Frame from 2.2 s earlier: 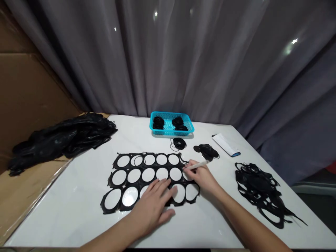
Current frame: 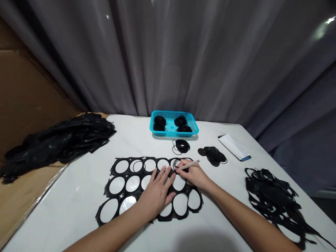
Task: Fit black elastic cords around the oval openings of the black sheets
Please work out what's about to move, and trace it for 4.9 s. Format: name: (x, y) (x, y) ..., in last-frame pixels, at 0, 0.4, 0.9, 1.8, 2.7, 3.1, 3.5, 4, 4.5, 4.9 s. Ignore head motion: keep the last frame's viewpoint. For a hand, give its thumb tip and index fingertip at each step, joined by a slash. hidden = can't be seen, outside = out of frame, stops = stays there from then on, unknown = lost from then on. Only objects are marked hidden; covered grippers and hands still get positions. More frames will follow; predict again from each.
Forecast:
white pen-like tool: (188, 165) (187, 161) (184, 154) (172, 175) (184, 161) (181, 170) (177, 188) (176, 195) (178, 188) (178, 188)
small bunch of black elastic cords: (177, 165) (183, 156) (172, 157) (162, 166) (167, 170) (167, 177) (163, 183) stops
left hand: (173, 192)/(176, 175) (172, 191)/(176, 175) (163, 190)/(163, 175) (161, 192)/(163, 176) (155, 206)/(160, 190) (156, 213)/(162, 197) (156, 217)/(164, 197) stops
right hand: (177, 168)/(182, 172) (185, 159)/(184, 160) (173, 159)/(177, 162) (164, 175)/(165, 179) (169, 166)/(175, 166) (170, 176)/(175, 174) (165, 192)/(171, 196) (164, 196)/(168, 201) (166, 192)/(170, 196) (165, 192)/(170, 196)

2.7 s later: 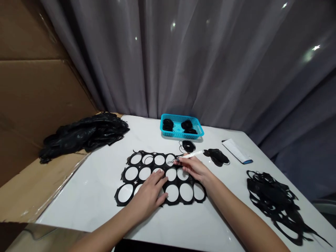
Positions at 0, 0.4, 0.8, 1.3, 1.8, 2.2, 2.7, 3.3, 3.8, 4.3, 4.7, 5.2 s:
white pen-like tool: (191, 155) (189, 162) (184, 178) (183, 183) (185, 178) (185, 177) (184, 178) (182, 179) (194, 164) (188, 195) (187, 198) (195, 168)
small bunch of black elastic cords: (175, 162) (176, 167) (172, 173) (172, 173) (172, 173) (172, 173) (172, 173) (175, 169) (179, 172) (174, 191) (174, 191) (190, 161)
left hand: (164, 192)/(169, 179) (164, 198)/(171, 185) (164, 202)/(172, 185) (163, 202)/(172, 186) (163, 201)/(172, 185) (163, 201)/(172, 185) (163, 202)/(173, 185) (163, 202)/(172, 186) (163, 209)/(171, 196) (163, 223)/(172, 206) stops
right hand: (178, 158)/(182, 159) (179, 165)/(183, 165) (174, 180)/(179, 184) (173, 183)/(177, 187) (174, 181)/(178, 184) (173, 181)/(178, 184) (173, 181)/(177, 184) (181, 173)/(177, 173) (181, 169)/(188, 170) (175, 201)/(181, 205) (176, 201)/(180, 205) (193, 168)/(191, 171)

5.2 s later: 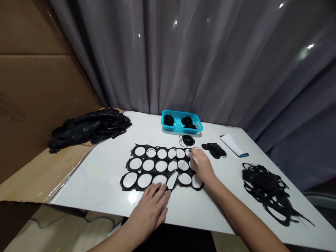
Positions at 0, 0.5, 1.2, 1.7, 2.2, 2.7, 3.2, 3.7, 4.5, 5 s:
white pen-like tool: (194, 158) (175, 166) (171, 185) (173, 170) (173, 156) (170, 167) (167, 178) (178, 140) (184, 134) (179, 141)
small bunch of black elastic cords: (189, 153) (164, 172) (161, 181) (169, 166) (163, 161) (164, 161) (161, 165) (165, 148) (169, 142) (165, 151)
left hand: (162, 207)/(171, 194) (152, 208)/(157, 194) (151, 208)/(158, 193) (151, 208)/(158, 195) (157, 188)/(160, 175) unknown
right hand: (191, 159)/(190, 161) (164, 173)/(170, 174) (161, 189)/(165, 193) (172, 167)/(170, 170) (162, 163)/(167, 165) (162, 171)/(166, 174) (160, 177)/(160, 181) (166, 144)/(173, 146) (172, 138)/(178, 140) (169, 144)/(172, 145)

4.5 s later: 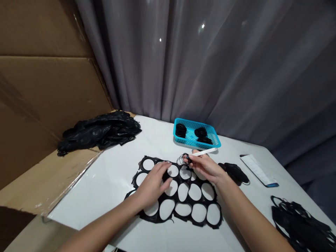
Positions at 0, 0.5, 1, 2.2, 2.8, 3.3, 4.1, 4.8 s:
white pen-like tool: (203, 152) (197, 161) (186, 171) (189, 149) (172, 167) (171, 172) (179, 161) (247, 153)
small bunch of black elastic cords: (184, 160) (178, 169) (181, 165) (175, 155) (169, 163) (169, 162) (168, 162) (227, 151)
left hand: (170, 178)/(173, 165) (171, 168)/(173, 161) (168, 194)/(171, 180) (160, 192)/(162, 177) (158, 192)/(161, 177) (156, 193)/(160, 177) (155, 191)/(160, 177) (155, 187)/(159, 175)
right hand: (189, 156)/(195, 158) (185, 163)/(188, 164) (174, 175)/(178, 178) (174, 153)/(180, 156) (162, 172)/(165, 175) (162, 172)/(165, 176) (167, 162)/(172, 167) (223, 148)/(228, 154)

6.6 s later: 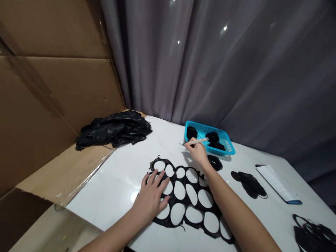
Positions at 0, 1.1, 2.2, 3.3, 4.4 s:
white pen-like tool: (196, 141) (169, 165) (185, 175) (194, 150) (165, 180)
small bunch of black elastic cords: (188, 145) (165, 162) (172, 183) (181, 157) (152, 184)
left hand: (166, 194)/(170, 179) (159, 191)/(160, 175) (162, 214)/(166, 197) (160, 217)/(166, 200) (154, 213)/(156, 195)
right hand: (185, 144)/(190, 148) (160, 171)/(164, 172) (172, 182)/(178, 183) (181, 153)/(186, 156) (155, 190)/(160, 192)

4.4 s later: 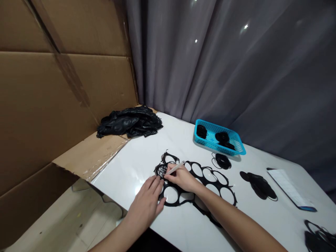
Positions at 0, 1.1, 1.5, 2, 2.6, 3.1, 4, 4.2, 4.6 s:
white pen-like tool: (175, 169) (193, 142) (214, 157) (219, 173) (189, 190) (182, 207) (168, 186) (168, 187) (164, 209)
small bunch of black elastic cords: (163, 171) (188, 137) (191, 166) (201, 179) (181, 184) (176, 186) (161, 181) (161, 182) (155, 184)
left hand: (164, 195)/(166, 181) (164, 196)/(165, 181) (179, 170)/(182, 163) (199, 168)/(200, 161) (166, 214)/(172, 200) (163, 216)/(170, 204) (155, 219)/(161, 207) stops
right hand: (165, 176)/(169, 178) (190, 142)/(188, 146) (197, 163)/(203, 166) (211, 180)/(211, 177) (177, 196)/(182, 199) (173, 206)/(173, 211) (158, 196)/(165, 197) (158, 194)/(165, 198) (160, 195)/(156, 196)

